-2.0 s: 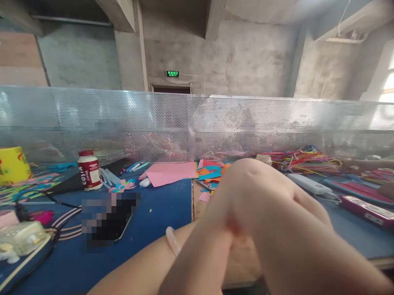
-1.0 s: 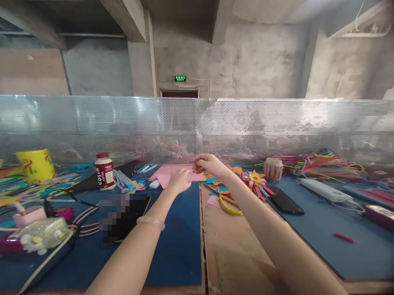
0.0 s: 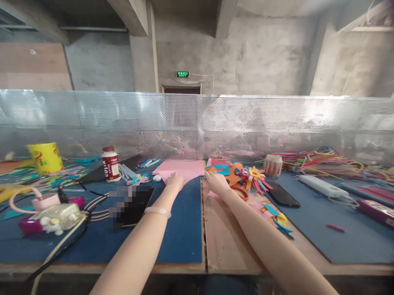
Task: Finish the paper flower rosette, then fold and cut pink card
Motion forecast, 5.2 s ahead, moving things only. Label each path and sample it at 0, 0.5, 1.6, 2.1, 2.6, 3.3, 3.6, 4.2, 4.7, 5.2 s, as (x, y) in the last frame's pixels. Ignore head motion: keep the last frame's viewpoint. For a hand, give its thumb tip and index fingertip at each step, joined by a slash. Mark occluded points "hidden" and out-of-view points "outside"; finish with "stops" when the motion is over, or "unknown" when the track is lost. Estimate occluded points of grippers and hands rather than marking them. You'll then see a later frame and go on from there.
pink card sheet: (177, 170) (175, 169) (178, 170) (178, 171) (191, 154) (199, 164) (203, 166) (201, 168) (200, 170) (206, 173)
left hand: (188, 181)/(181, 179) (184, 181)/(182, 181) (185, 181)/(183, 181) (185, 181)/(183, 181) (181, 167)/(180, 167) (188, 171)/(188, 167) (191, 170)/(192, 165) (196, 168)/(199, 169) (201, 171)/(203, 171) (204, 172)/(205, 171)
right hand: (208, 178)/(206, 178) (275, 171)/(275, 174) (287, 183)/(285, 189) (289, 183)/(286, 188) (290, 183)/(288, 189) (253, 164)/(250, 166) (215, 164)/(216, 164) (216, 175)/(210, 164) (209, 183)/(203, 172) (213, 171)/(214, 168)

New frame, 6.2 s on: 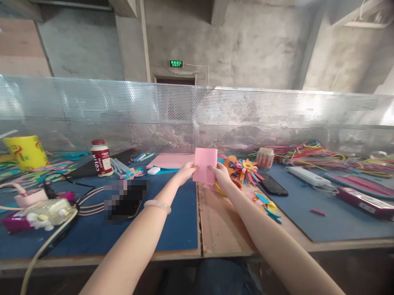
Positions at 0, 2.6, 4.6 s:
pink card sheet: (205, 166) (202, 161) (202, 156)
multicolored paper flower rosette: (248, 166) (239, 149) (213, 157)
left hand: (202, 166)/(204, 164) (197, 165)/(204, 162) (208, 159)/(207, 163)
right hand: (209, 167)/(210, 164) (243, 147)/(242, 146) (248, 152)/(253, 159)

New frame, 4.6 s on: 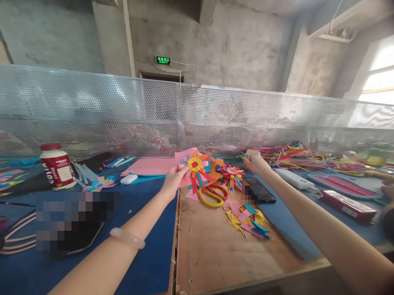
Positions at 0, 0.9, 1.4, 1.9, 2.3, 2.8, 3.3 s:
pink card sheet: (184, 162) (185, 165) (187, 167) (188, 166) (176, 158) (183, 166) (183, 166)
multicolored paper flower rosette: (195, 165) (231, 161) (232, 167) stops
left hand: (190, 166)/(190, 170) (182, 168)/(181, 160) (185, 169)/(173, 156) (184, 170)/(181, 165) (173, 166)/(173, 160) (178, 168)/(180, 167) (179, 169)/(181, 168)
right hand: (235, 157)/(240, 164) (236, 159)/(237, 160) (236, 167)/(238, 169) (238, 156)/(236, 159) (178, 161)/(178, 164) (184, 173)/(185, 171) (185, 174)/(185, 171)

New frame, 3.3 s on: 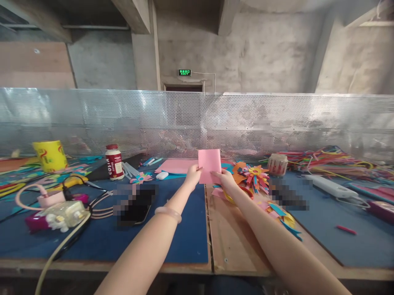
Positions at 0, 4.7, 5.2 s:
pink card sheet: (209, 165) (192, 173) (194, 175)
left hand: (206, 167)/(207, 167) (182, 176)/(185, 179) (183, 177)/(185, 180)

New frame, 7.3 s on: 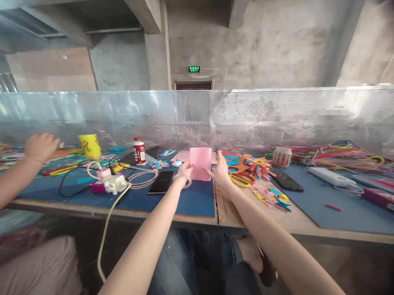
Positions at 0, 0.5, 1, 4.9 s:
red-labeled Costa coffee bottle: (139, 152) (139, 152) (143, 144) hidden
left hand: (195, 163)/(195, 164) (161, 150)/(152, 143) (150, 139)/(140, 138) unknown

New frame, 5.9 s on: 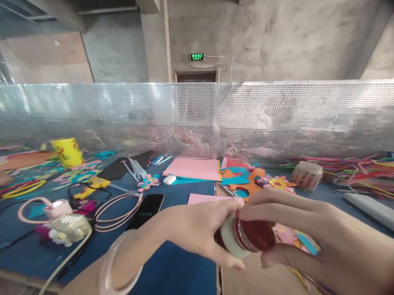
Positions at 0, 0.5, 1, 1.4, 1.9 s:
red-labeled Costa coffee bottle: (241, 234) (219, 223) (203, 174) (165, 155) (162, 160)
left hand: (245, 273)/(258, 223) (240, 226)/(245, 209) (211, 175)/(204, 161) (173, 147)/(162, 144) (168, 154)/(162, 151)
right hand: (263, 246)/(240, 224) (212, 183)/(201, 180) (192, 147)/(191, 159) (199, 171)/(199, 165) (251, 261)/(231, 248)

